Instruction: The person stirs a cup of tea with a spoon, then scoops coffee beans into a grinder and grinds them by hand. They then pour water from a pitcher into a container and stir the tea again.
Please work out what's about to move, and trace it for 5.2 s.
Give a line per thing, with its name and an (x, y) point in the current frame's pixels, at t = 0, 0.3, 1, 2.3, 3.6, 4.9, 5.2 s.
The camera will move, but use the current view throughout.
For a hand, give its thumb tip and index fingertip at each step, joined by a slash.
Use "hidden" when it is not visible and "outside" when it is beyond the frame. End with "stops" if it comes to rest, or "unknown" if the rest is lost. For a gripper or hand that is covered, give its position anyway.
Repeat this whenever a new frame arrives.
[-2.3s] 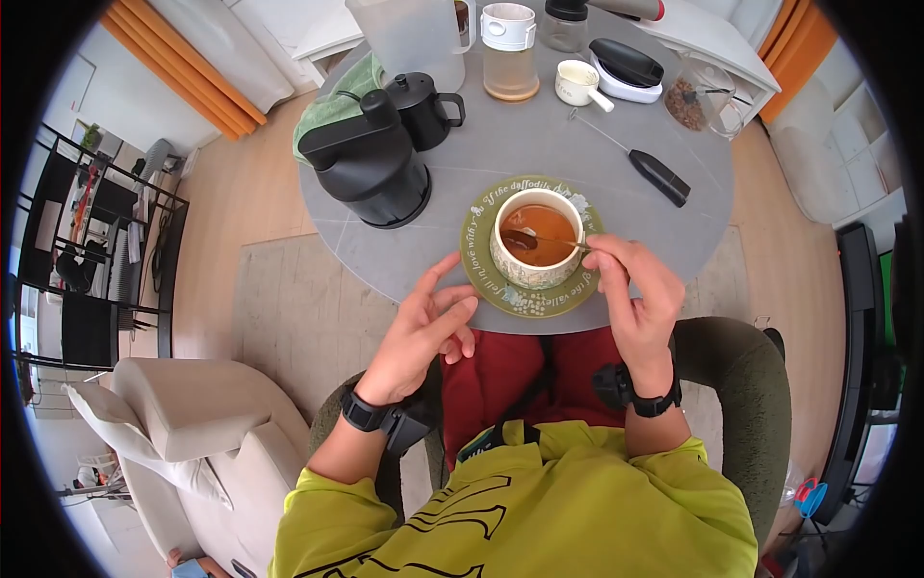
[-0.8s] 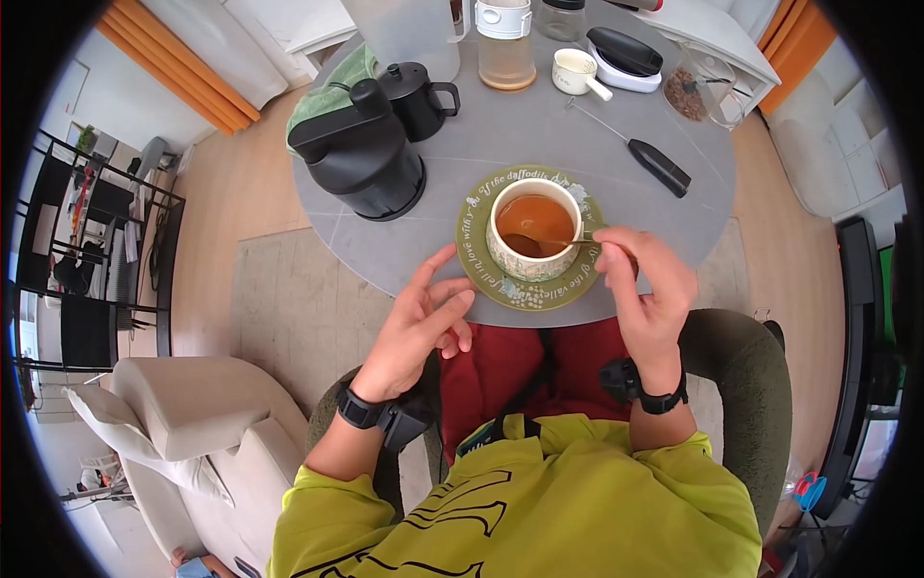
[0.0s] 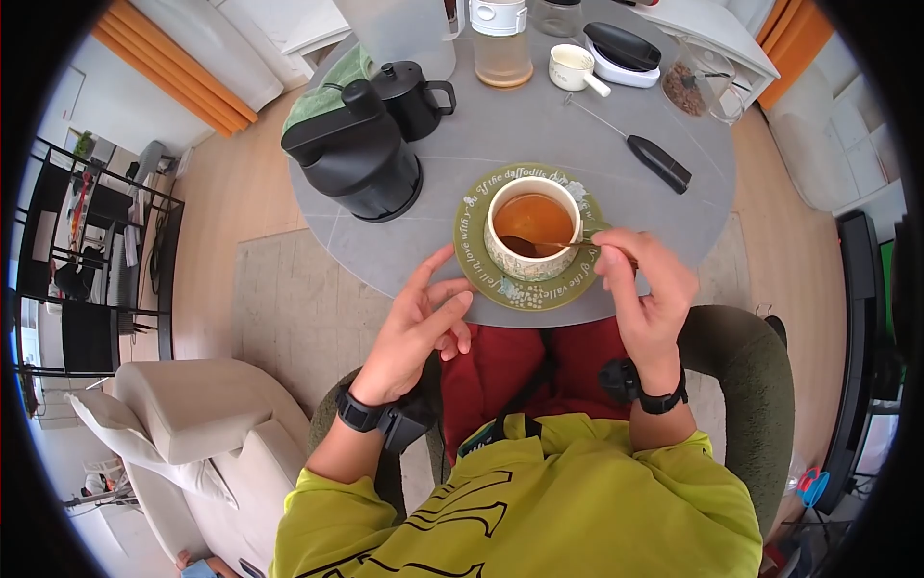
gold teaspoon: (559, 244) (569, 219) (588, 227) (569, 179) (546, 177) stops
floral teacup: (533, 230) (533, 230) (533, 230) (533, 230) (530, 227) (547, 226) (554, 230)
right hand: (605, 249)/(603, 240) (611, 243)/(607, 231) (659, 239)/(647, 229) (621, 186)/(615, 183) (582, 230)/(595, 242) (628, 236)/(624, 258) (649, 224)/(647, 259)

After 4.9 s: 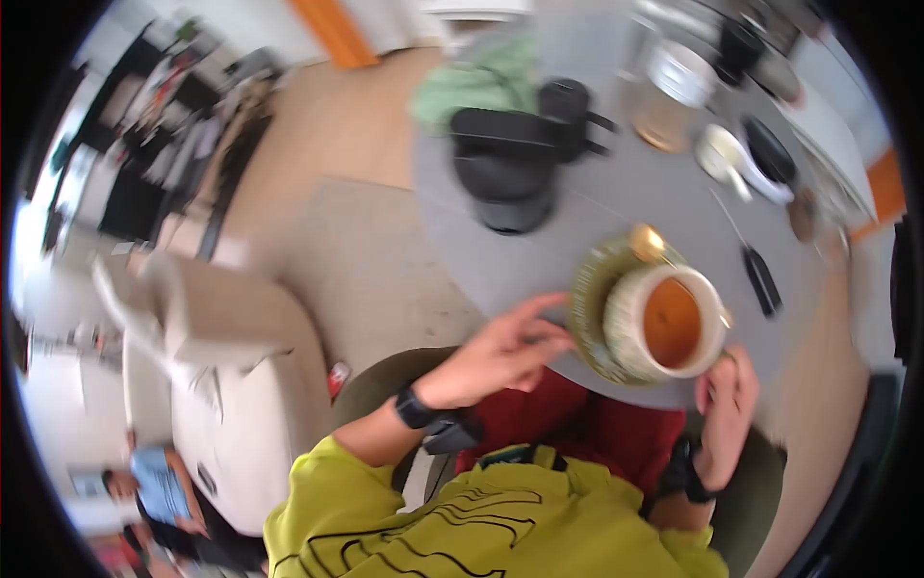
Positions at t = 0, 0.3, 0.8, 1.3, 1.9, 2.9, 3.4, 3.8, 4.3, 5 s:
floral teacup: (664, 322) (671, 325) (677, 333) (682, 362) (704, 393) (717, 356) (660, 314) (642, 308) stops
right hand: (720, 355)/(707, 371) (741, 353)/(724, 380) (727, 372)/(716, 380) (733, 411)/(720, 411) (760, 463)/(740, 425) (787, 411)/(754, 396) (718, 345)/(699, 361) (696, 337)/(682, 353) (691, 340)/(678, 345) (729, 315)/(734, 300)

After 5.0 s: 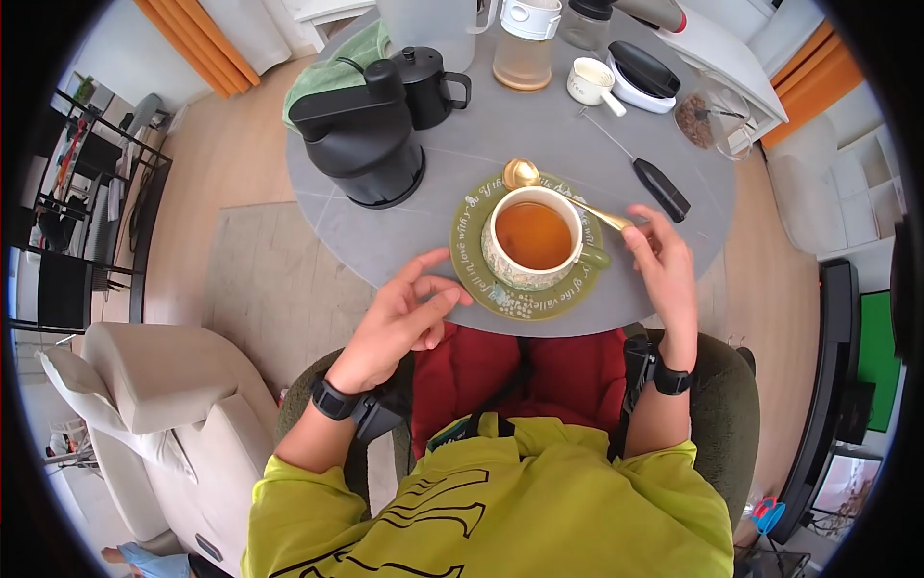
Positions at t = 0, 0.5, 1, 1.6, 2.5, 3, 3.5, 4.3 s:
gold teaspoon: (572, 201) (572, 201) (572, 191) (574, 137) stops
floral teacup: (531, 238) (531, 238) (539, 220) (538, 149) stops
green lettered saucer: (527, 246) (529, 246) (537, 228) (535, 162) stops
small white cup with stick handle: (591, 81) (591, 81) (591, 81) (591, 81) (592, 81) (586, 78) outside outside
left hand: (451, 291)/(453, 254) (461, 299)/(454, 254) (471, 279)/(465, 238) (483, 178)/(480, 167) (460, 291)/(452, 332) (449, 287)/(439, 327) stops
right hand: (631, 225)/(634, 211) (612, 221)/(607, 213) (624, 197)/(606, 187) (613, 129)/(597, 131) (614, 91)/(621, 113) (602, 84)/(595, 105) outside outside

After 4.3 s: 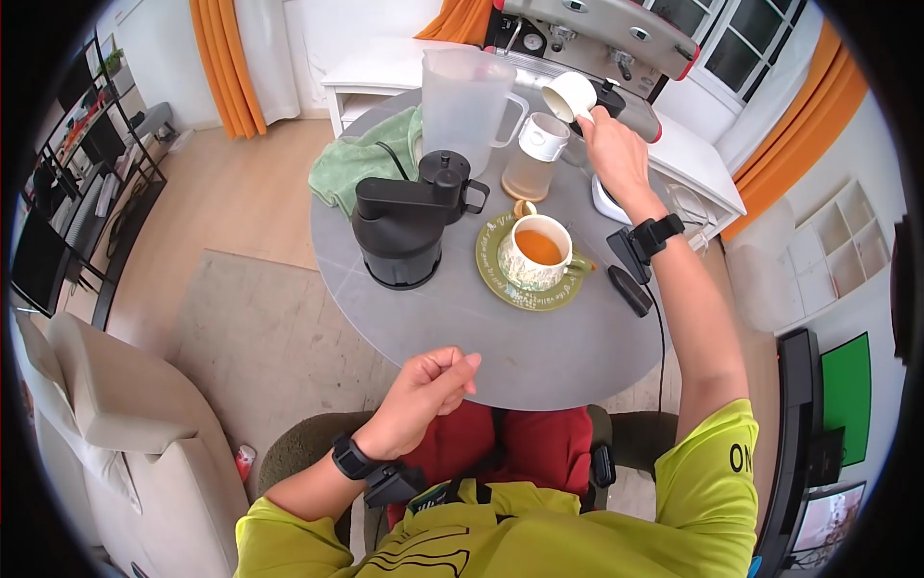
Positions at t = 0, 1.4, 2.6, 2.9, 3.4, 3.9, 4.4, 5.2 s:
small white cup with stick handle: (569, 97) (584, 189) stops
right hand: (578, 120)/(596, 125) (600, 197)/(592, 215) (521, 170)/(539, 141) (524, 170)/(538, 137) (536, 175)/(538, 138) (544, 153)/(562, 123) (546, 154)/(557, 123) (633, 196)/(638, 189)

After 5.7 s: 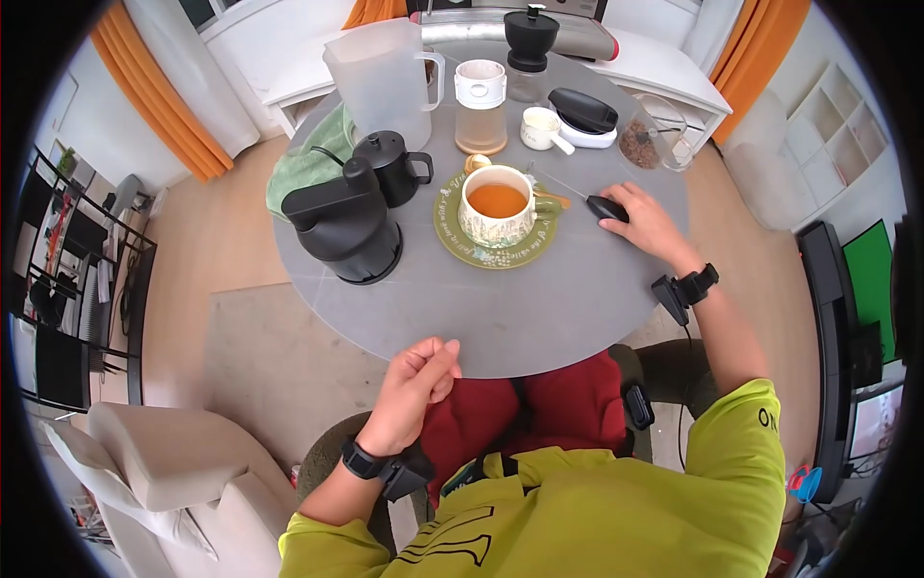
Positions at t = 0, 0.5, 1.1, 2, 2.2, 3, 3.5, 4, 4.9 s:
black handheld milk frother: (606, 210) (618, 43) (484, 8) (472, 6) (460, 7) (450, 6) (454, 3) outside (619, 192)
right hand: (608, 223)/(607, 197) (647, 50)/(622, 23) outside outside (489, 1)/outside outside outside outside (617, 207)/(622, 184)

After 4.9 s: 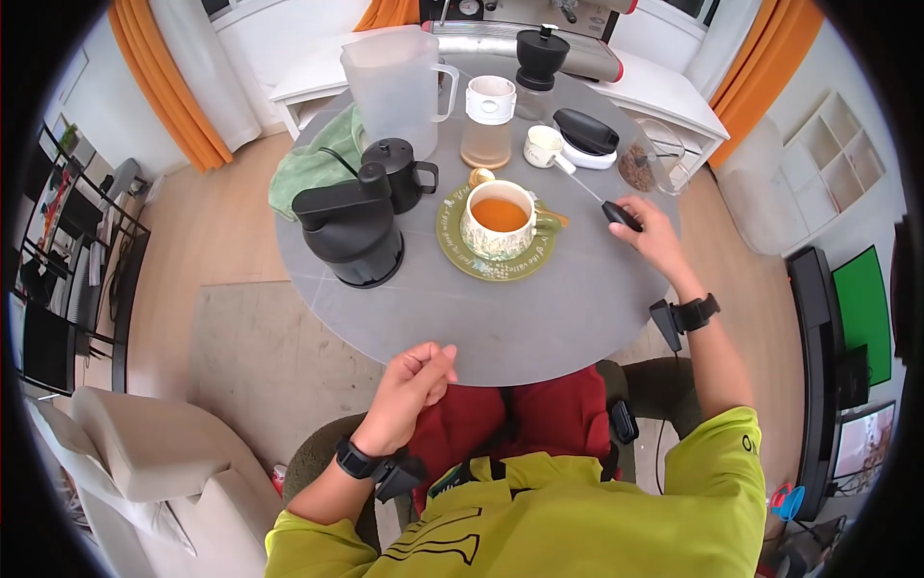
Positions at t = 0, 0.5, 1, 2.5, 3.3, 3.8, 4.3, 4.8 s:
black handheld milk frother: (618, 214) (604, 229) stops
translucent plastic pitcher: (394, 92) (394, 92) (394, 92) (388, 96) (385, 88) (396, 87) (534, 2) (640, 45)
right hand: (614, 227)/(620, 205) (602, 244)/(608, 219) (507, 110)/(522, 66) (440, 82)/(453, 77) (385, 89)/(387, 101) (407, 63)/(413, 79) outside (682, 48)/(681, 61)

